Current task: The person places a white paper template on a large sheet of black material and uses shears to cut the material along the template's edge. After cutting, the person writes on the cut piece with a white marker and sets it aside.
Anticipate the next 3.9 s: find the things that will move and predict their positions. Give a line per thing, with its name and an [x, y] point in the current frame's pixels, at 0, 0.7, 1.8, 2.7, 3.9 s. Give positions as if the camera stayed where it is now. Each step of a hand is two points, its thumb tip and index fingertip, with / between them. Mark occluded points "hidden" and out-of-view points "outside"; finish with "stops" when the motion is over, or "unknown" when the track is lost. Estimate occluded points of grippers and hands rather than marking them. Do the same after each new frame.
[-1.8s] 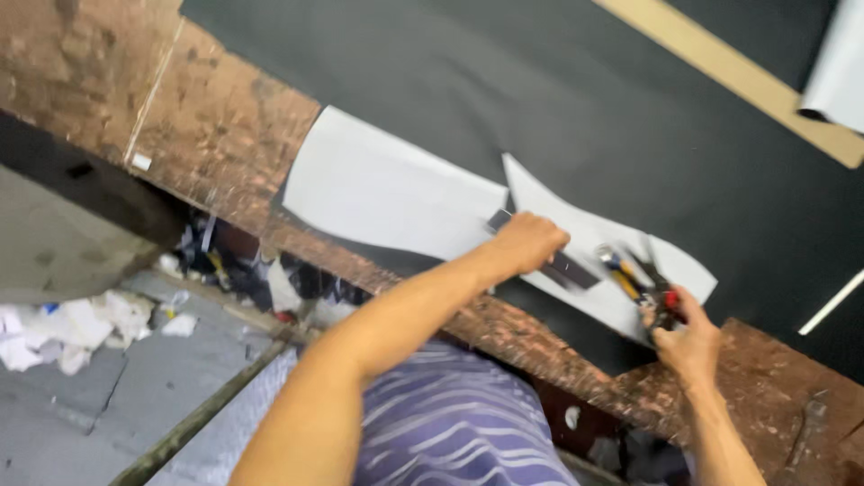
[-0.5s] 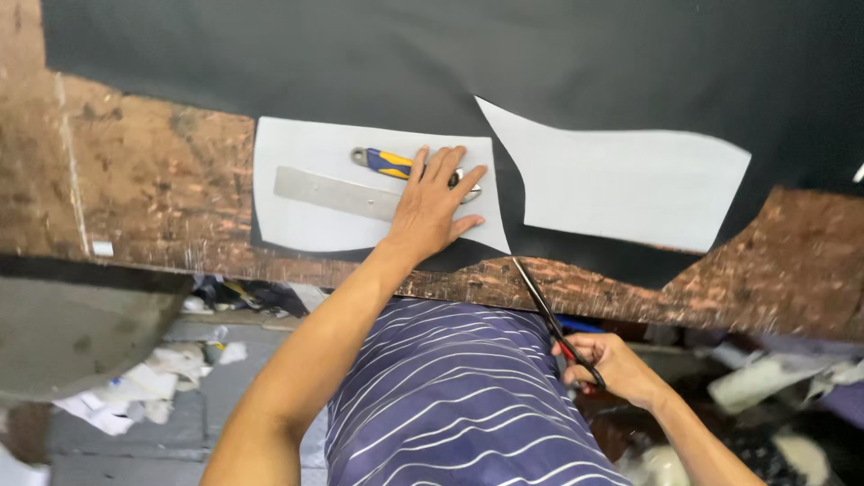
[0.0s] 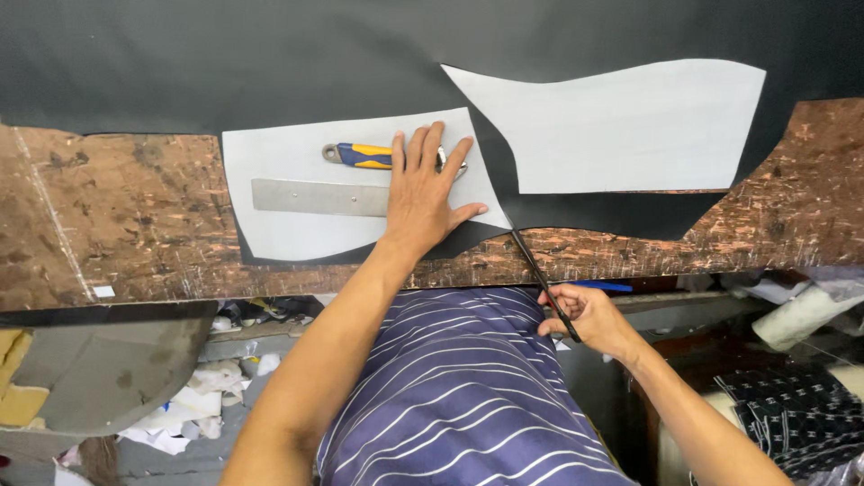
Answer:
black shears with red handle: [543, 283] [543, 279] [517, 251] [506, 231] [494, 192]
left hand: [483, 211]/[468, 139] [484, 213]/[467, 138] [479, 182]/[467, 138] [467, 174]/[460, 128] [470, 158]/[456, 114]
right hand: [540, 330]/[539, 307] [544, 330]/[539, 308] [506, 303]/[515, 287] [488, 277]/[498, 263] [477, 242]/[484, 222]

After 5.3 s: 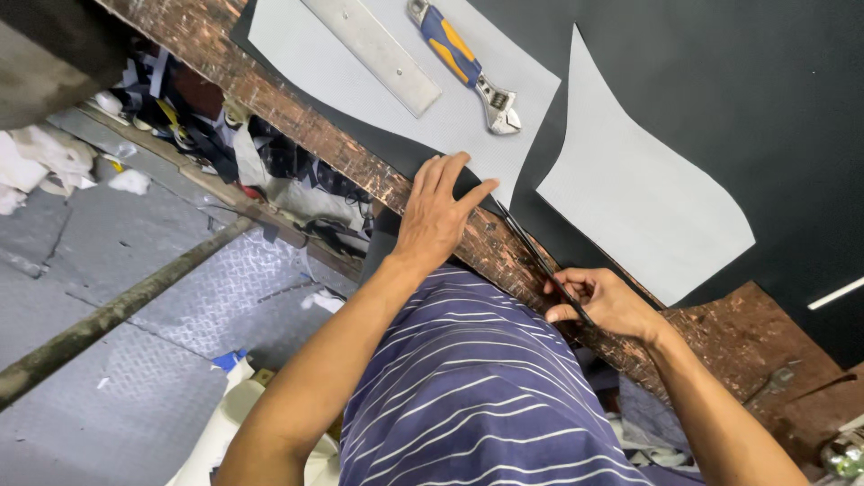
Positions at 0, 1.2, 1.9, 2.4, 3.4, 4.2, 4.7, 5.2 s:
black shears with red handle: [535, 254] [522, 238] [521, 223] [518, 202] [476, 168] [448, 153] [420, 147] [392, 141]
left hand: [464, 205]/[493, 178] [477, 202]/[477, 166] [474, 203]/[462, 200] [473, 202]/[459, 203] [470, 204]/[456, 203] [460, 218]/[453, 206] [452, 230]/[451, 210] [431, 238]/[439, 217]
right hand: [548, 319]/[548, 298] [531, 303]/[533, 283] [535, 281]/[537, 262] [541, 257]/[538, 236] [503, 221]/[505, 202] [475, 208]/[483, 184] [442, 197]/[453, 179] [405, 191]/[420, 174]

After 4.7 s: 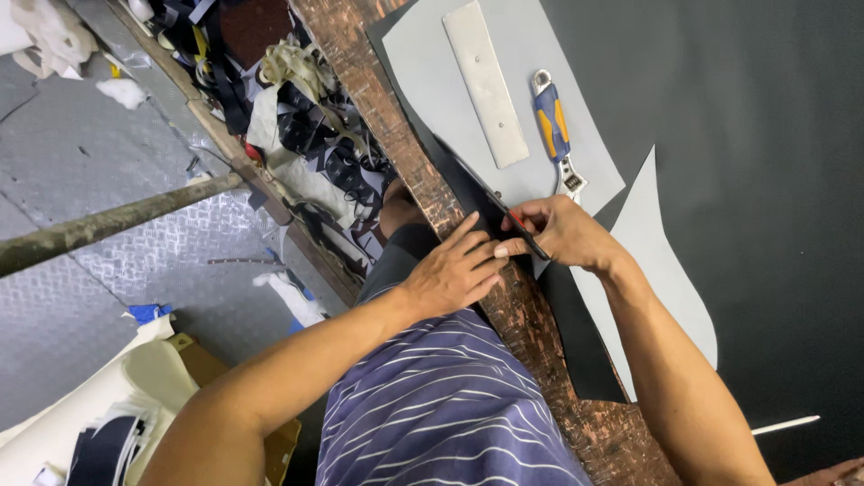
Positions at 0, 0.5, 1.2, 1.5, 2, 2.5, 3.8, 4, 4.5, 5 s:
black shears with red handle: [494, 200] [473, 186] [433, 159] [421, 152] [400, 117] [519, 183] [653, 232] [652, 232] [642, 210] [636, 190]
long curved black offcut strip: [466, 192] [456, 191] [426, 172] [417, 168] [404, 143] [393, 170] [412, 177] stops
left hand: [495, 282]/[499, 264] [472, 281]/[485, 265] [438, 280]/[457, 270] [429, 280]/[447, 274] [428, 275]/[442, 273] [388, 226]/[415, 209] [552, 228]/[589, 168] stops
right hand: [501, 251]/[509, 236] [473, 235]/[485, 223] [425, 208]/[439, 201] [405, 197]/[423, 188] [383, 168]/[401, 163] [493, 230]/[503, 215] [656, 286]/[650, 265] [655, 286]/[651, 263] [645, 265]/[643, 242] [635, 245]/[637, 222]

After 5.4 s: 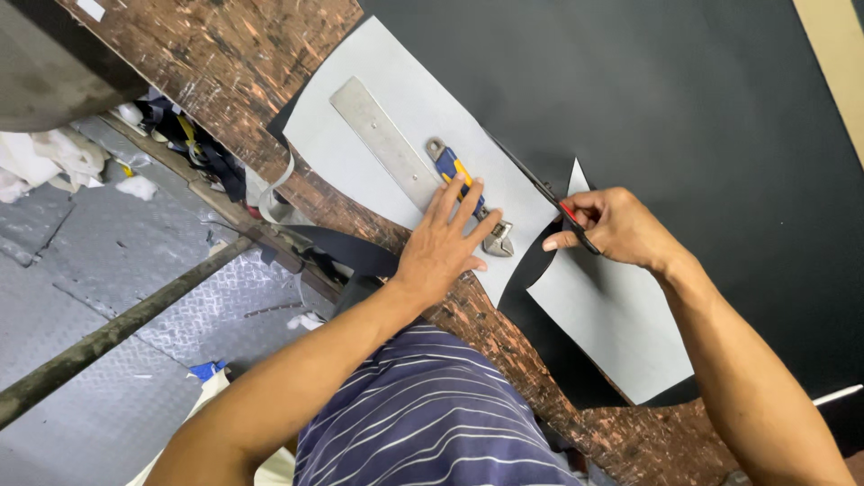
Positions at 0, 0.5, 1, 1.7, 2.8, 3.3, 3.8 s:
black shears with red handle: [548, 194] [522, 172] [487, 132] [445, 89] [289, 246] [243, 203] [234, 194]
long curved black offcut strip: [348, 250] [348, 250] [348, 250] [348, 250] [333, 240] stops
left hand: [484, 270]/[500, 211] [484, 267]/[498, 208] [481, 267]/[496, 209] [482, 267]/[494, 208] [220, 118]/[232, 112] stops
right hand: [547, 248]/[553, 223] [521, 225]/[533, 202] [489, 189]/[504, 164] [443, 147]/[463, 127] [252, 295]/[271, 280] [185, 233]/[211, 225] [171, 220]/[193, 215]

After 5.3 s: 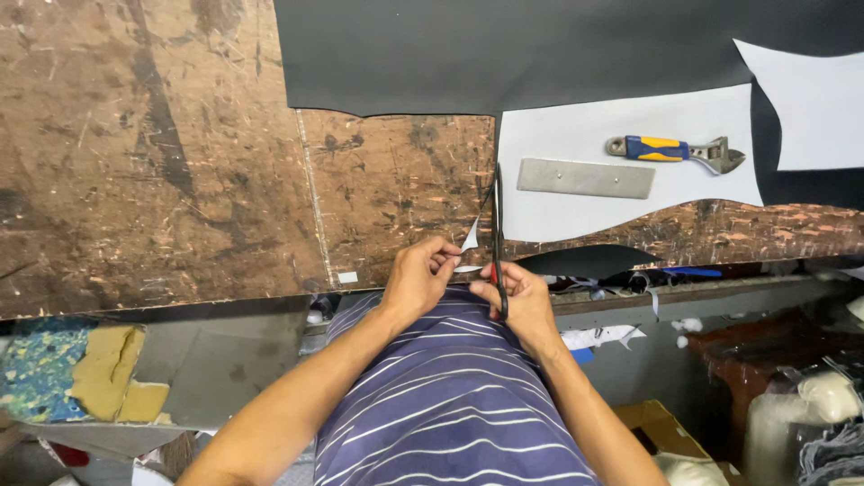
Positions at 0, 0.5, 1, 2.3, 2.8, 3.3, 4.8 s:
black shears with red handle: [497, 240] [494, 220] [494, 197] [579, 140] [557, 167] [567, 161] [587, 156]
long curved black offcut strip: [583, 261] [586, 259] [588, 260] [541, 265] [539, 265] [530, 266] [384, 270]
left hand: [456, 260]/[457, 252] [452, 260]/[453, 252] [450, 261]/[451, 252] [422, 262]/[418, 253] [428, 271]/[424, 261] [409, 268]/[407, 258] [245, 281]/[236, 275]
right hand: [473, 288]/[480, 277] [468, 265]/[475, 256] [466, 239]/[472, 234] [617, 178]/[600, 176] [560, 205]/[551, 211] [576, 217]/[583, 195] [591, 224]/[616, 184]

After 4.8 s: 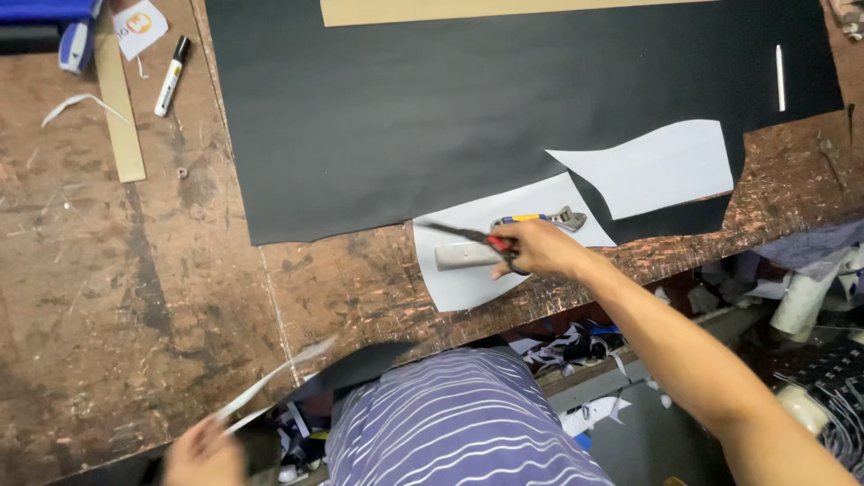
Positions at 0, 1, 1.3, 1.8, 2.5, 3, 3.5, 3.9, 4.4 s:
black shears with red handle: [475, 236] [736, 277] [730, 229] [659, 179] [570, 174] [592, 175] [795, 150] outside outside
blue and yellow adjustable wrench: [539, 220] [539, 220] [539, 220] [539, 220] [548, 211] [584, 194] [770, 168] [859, 138] outside
flat rectangular metal plate: [477, 254] [477, 254] [477, 254] [477, 254] [477, 254] [481, 241] [473, 255] [678, 191] [796, 132]
left hand: [219, 404]/[210, 400] [633, 231]/[624, 204] [626, 211]/[625, 193] [632, 216]/[636, 195] [509, 358]/[487, 370] [500, 234]/[469, 245] [521, 244]/[495, 235] [724, 190]/[709, 168] [827, 135]/[827, 103]
right hand: [493, 281]/[502, 251] [716, 299]/[725, 285] [726, 264]/[721, 251] [697, 202]/[672, 196] [596, 199]/[578, 169] [618, 194]/[604, 183] [799, 183]/[790, 165] outside [856, 174]/[849, 167]

